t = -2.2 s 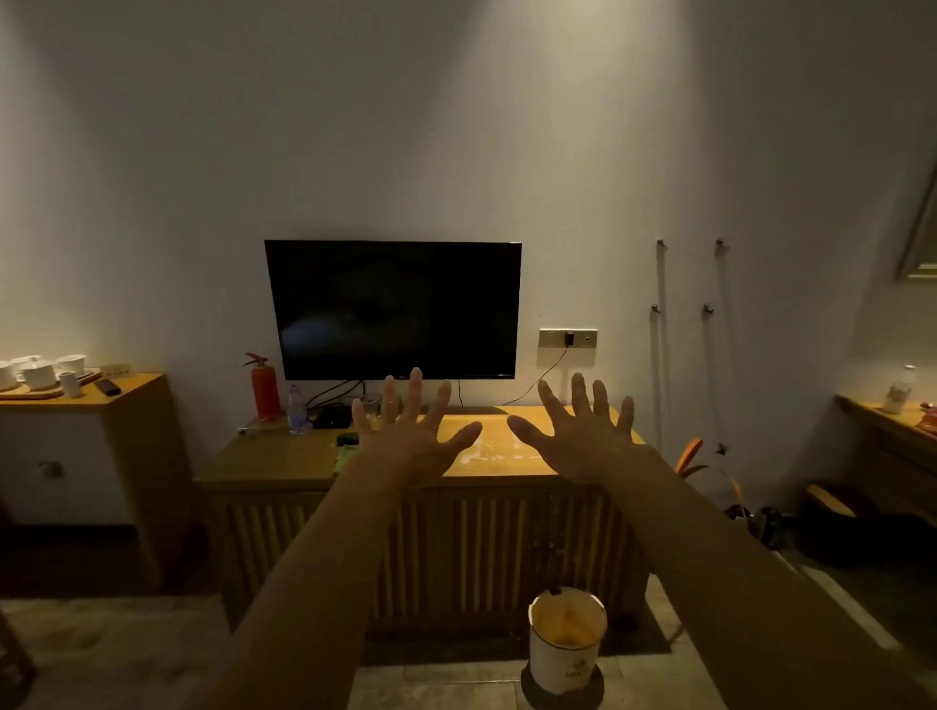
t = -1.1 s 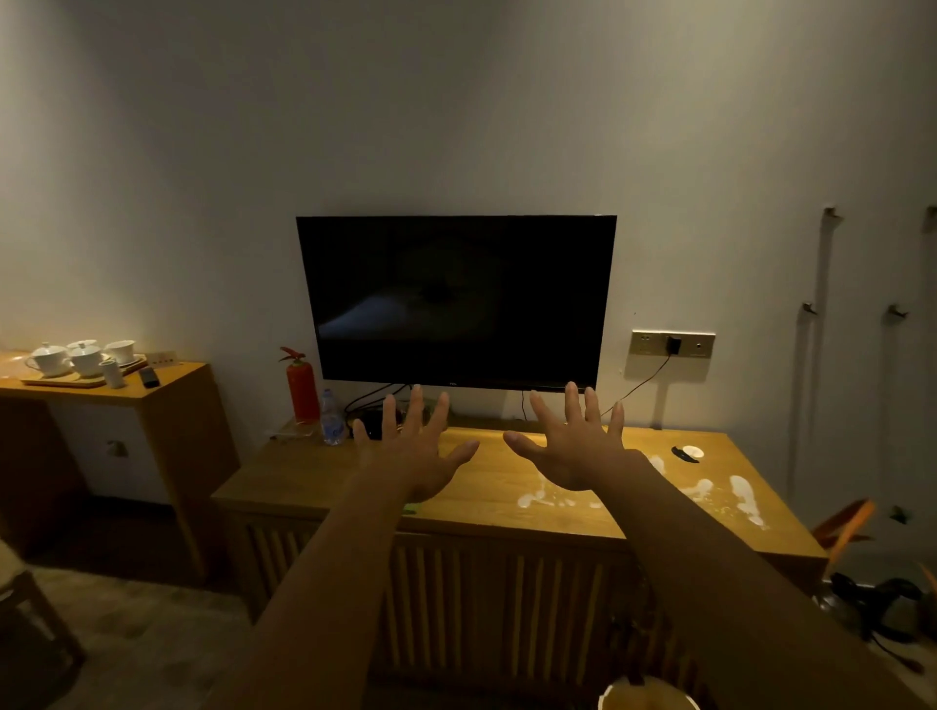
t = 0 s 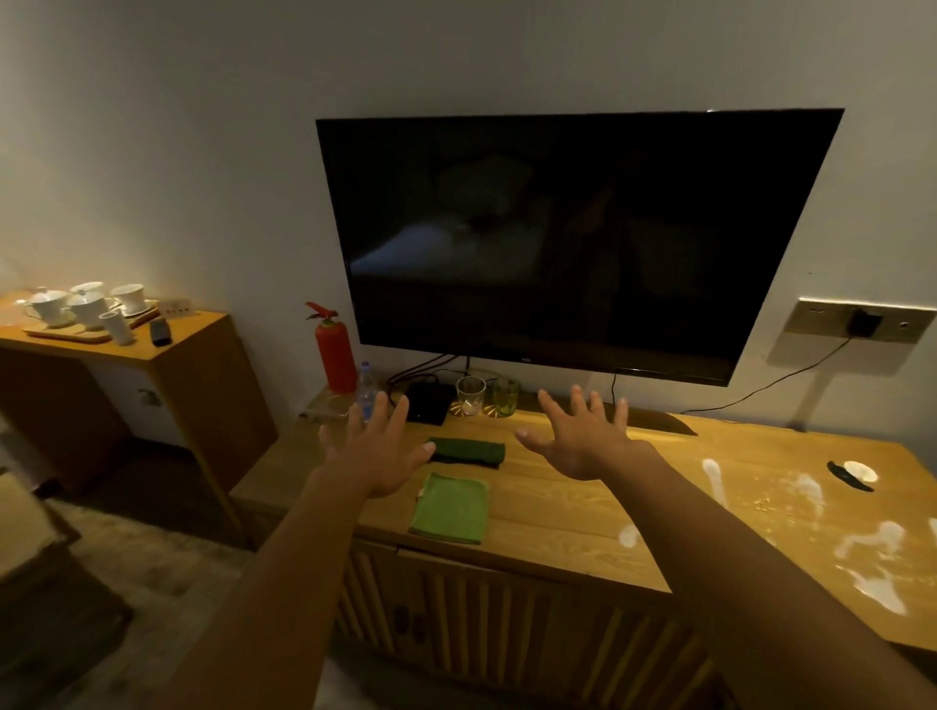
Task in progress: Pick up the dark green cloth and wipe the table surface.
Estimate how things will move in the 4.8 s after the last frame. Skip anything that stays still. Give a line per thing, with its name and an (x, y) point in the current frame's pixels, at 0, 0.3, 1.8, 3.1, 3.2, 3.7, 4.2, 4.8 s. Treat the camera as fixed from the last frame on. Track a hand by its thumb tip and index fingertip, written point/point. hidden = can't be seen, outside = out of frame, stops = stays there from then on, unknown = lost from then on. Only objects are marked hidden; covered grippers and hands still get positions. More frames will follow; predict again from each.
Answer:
dark green cloth: (466, 451) (466, 451) (467, 448) (728, 482) (776, 504) (886, 555) (782, 450) (708, 379)
left hand: (431, 441)/(405, 394) (457, 422)/(434, 392) (439, 447)/(446, 441) (681, 455)/(685, 461) (723, 477)/(725, 485) (818, 509)/(813, 515) (730, 409)/(734, 417) (669, 361)/(684, 348)
right hand: (521, 427)/(542, 387) (518, 413)/(531, 385) (493, 439)/(490, 443) (786, 454)/(772, 457) (844, 478)/(828, 481) outside (848, 423)/(838, 429) (748, 364)/(741, 366)

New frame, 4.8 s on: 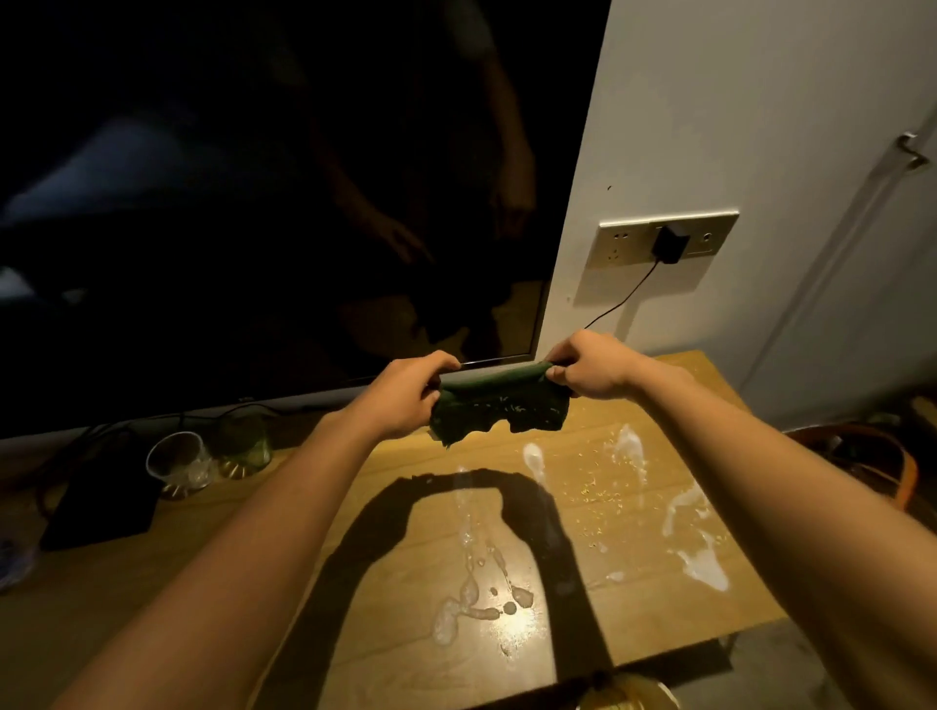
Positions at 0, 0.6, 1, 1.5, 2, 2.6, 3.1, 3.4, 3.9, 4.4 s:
dark green cloth: (499, 401) (444, 423) (447, 440) (446, 437) (446, 476) (448, 542) (479, 599) (518, 613) (578, 613) (629, 643)
left hand: (440, 391)/(458, 361) (408, 440)/(414, 429) (421, 472)/(425, 436) (420, 468)/(426, 437) (415, 509)/(422, 478) (426, 593)/(425, 553) (505, 667)/(475, 630) (564, 673)/(524, 640) (582, 678)/(560, 631) outside/(607, 649)
right hand: (547, 369)/(540, 367) (481, 413)/(475, 413) (473, 458)/(467, 440) (478, 448)/(466, 434) (478, 492)/(467, 473) (488, 543)/(470, 521) (511, 570)/(488, 560) (543, 581)/(519, 572) (623, 611)/(594, 585) (687, 670)/(651, 632)

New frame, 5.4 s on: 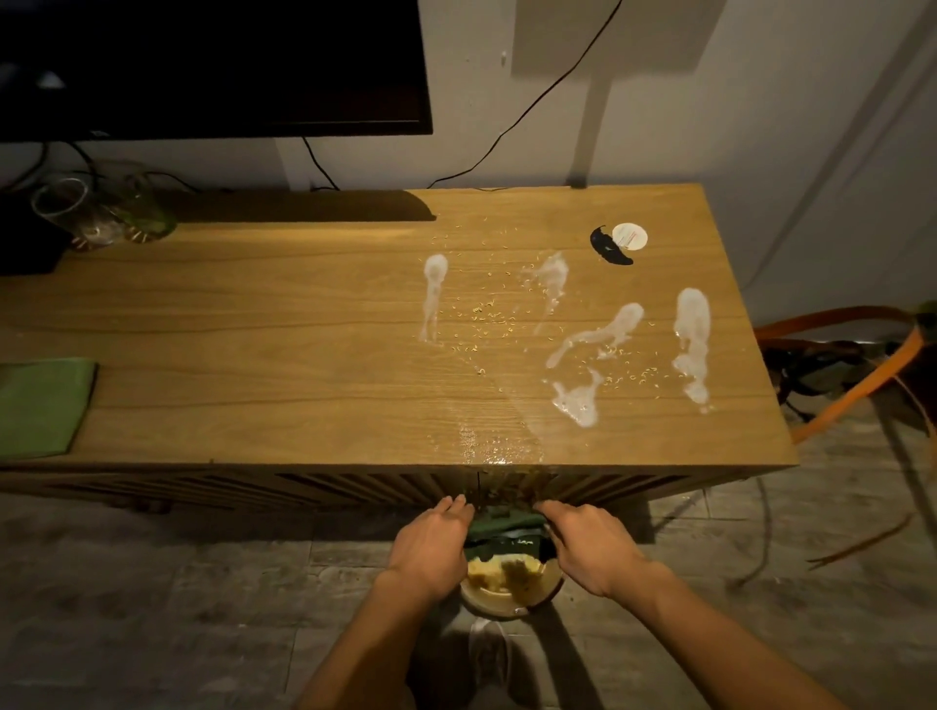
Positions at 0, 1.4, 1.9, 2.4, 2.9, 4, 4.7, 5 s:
dark green cloth: (507, 533) (455, 167) (447, 180) (447, 198) (444, 225) (438, 323) (466, 392) (481, 420)
left hand: (454, 534)/(475, 488) (402, 165)/(420, 147) (405, 186)/(406, 195) (416, 212)/(429, 193) (410, 235)/(424, 216) (402, 344)/(415, 317) (428, 416)/(441, 384) (442, 443)/(457, 407)
right hand: (549, 530)/(533, 509) (499, 139)/(482, 142) (481, 171)/(469, 160) (486, 205)/(477, 189) (483, 232)/(476, 220) (486, 331)/(473, 312) (519, 410)/(502, 382) (536, 445)/(517, 412)

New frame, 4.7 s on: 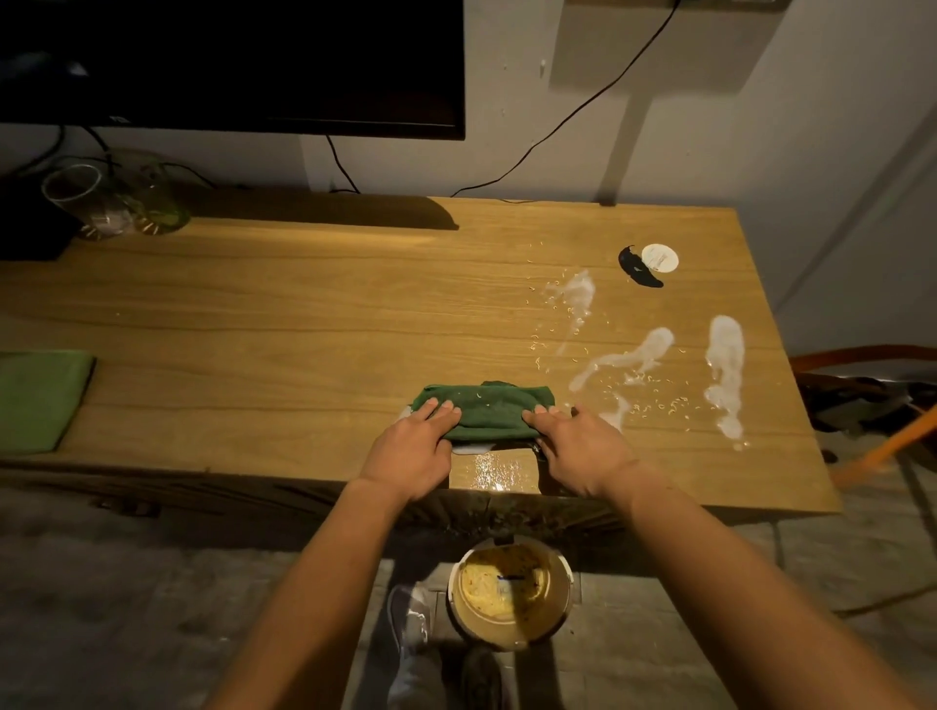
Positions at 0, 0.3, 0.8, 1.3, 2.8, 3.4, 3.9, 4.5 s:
dark green cloth: (485, 411) (500, 442) (518, 500) (525, 570) (557, 266) (537, 203) (543, 224) (546, 268)
left hand: (443, 435)/(457, 401) (457, 465)/(474, 427) (475, 539)/(494, 488) (478, 558)/(497, 514) (500, 245)/(521, 255) (502, 214)/(517, 198) (502, 241)/(515, 227) (504, 286)/(511, 271)
right hand: (541, 434)/(523, 403) (559, 473)/(538, 436) (579, 539)/(558, 501) (571, 548)/(558, 539) (625, 256)/(611, 272) (581, 211)/(570, 204) (582, 238)/(574, 231) (586, 284)/(577, 272)

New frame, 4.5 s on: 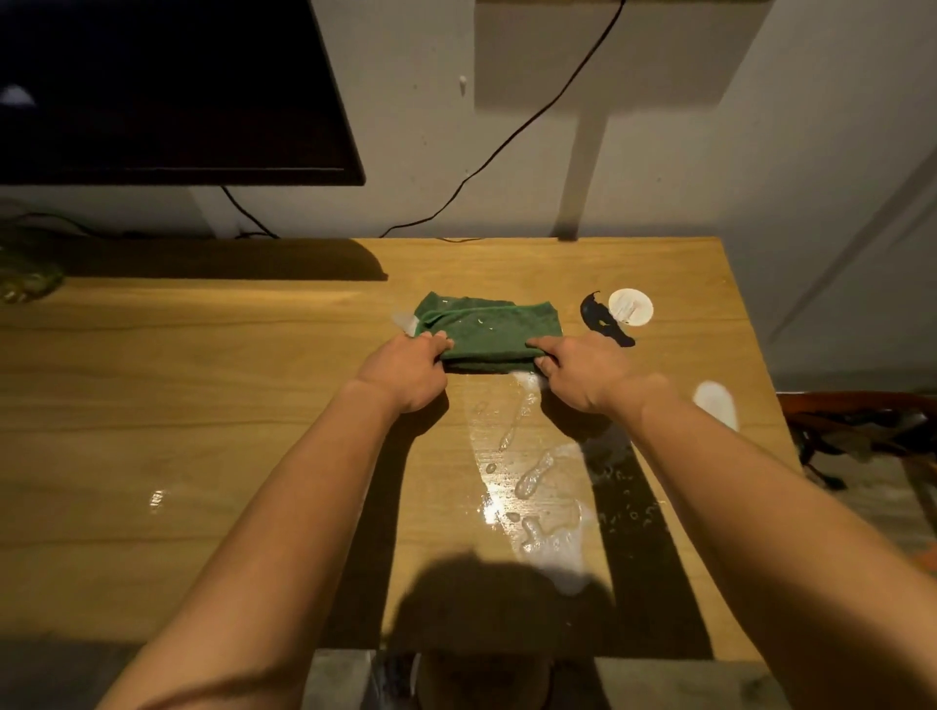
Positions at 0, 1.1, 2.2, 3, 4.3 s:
dark green cloth: (489, 332) (484, 438) (482, 579) outside outside
left hand: (436, 360)/(448, 335) (428, 472)/(444, 430) (420, 640)/(440, 573) outside outside
right hand: (538, 353)/(528, 334) (541, 464)/(532, 435) (552, 622)/(537, 576) outside outside

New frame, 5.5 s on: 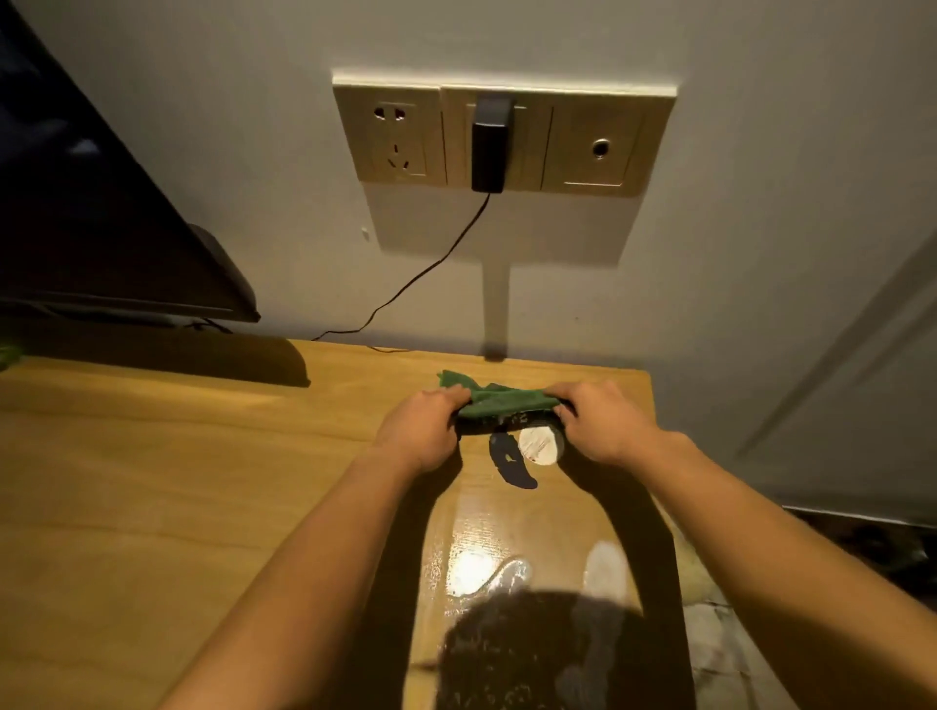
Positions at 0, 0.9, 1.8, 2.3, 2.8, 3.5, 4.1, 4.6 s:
dark green cloth: (504, 404) (500, 446) (479, 582) (458, 660) outside outside outside outside
left hand: (445, 419)/(472, 394) (437, 479)/(464, 431) (401, 603)/(439, 547) (371, 683)/(415, 615) outside/(371, 693) outside outside outside
right hand: (560, 406)/(544, 396) (551, 485)/(536, 446) (528, 652)/(518, 597) outside/(497, 680) outside outside outside outside

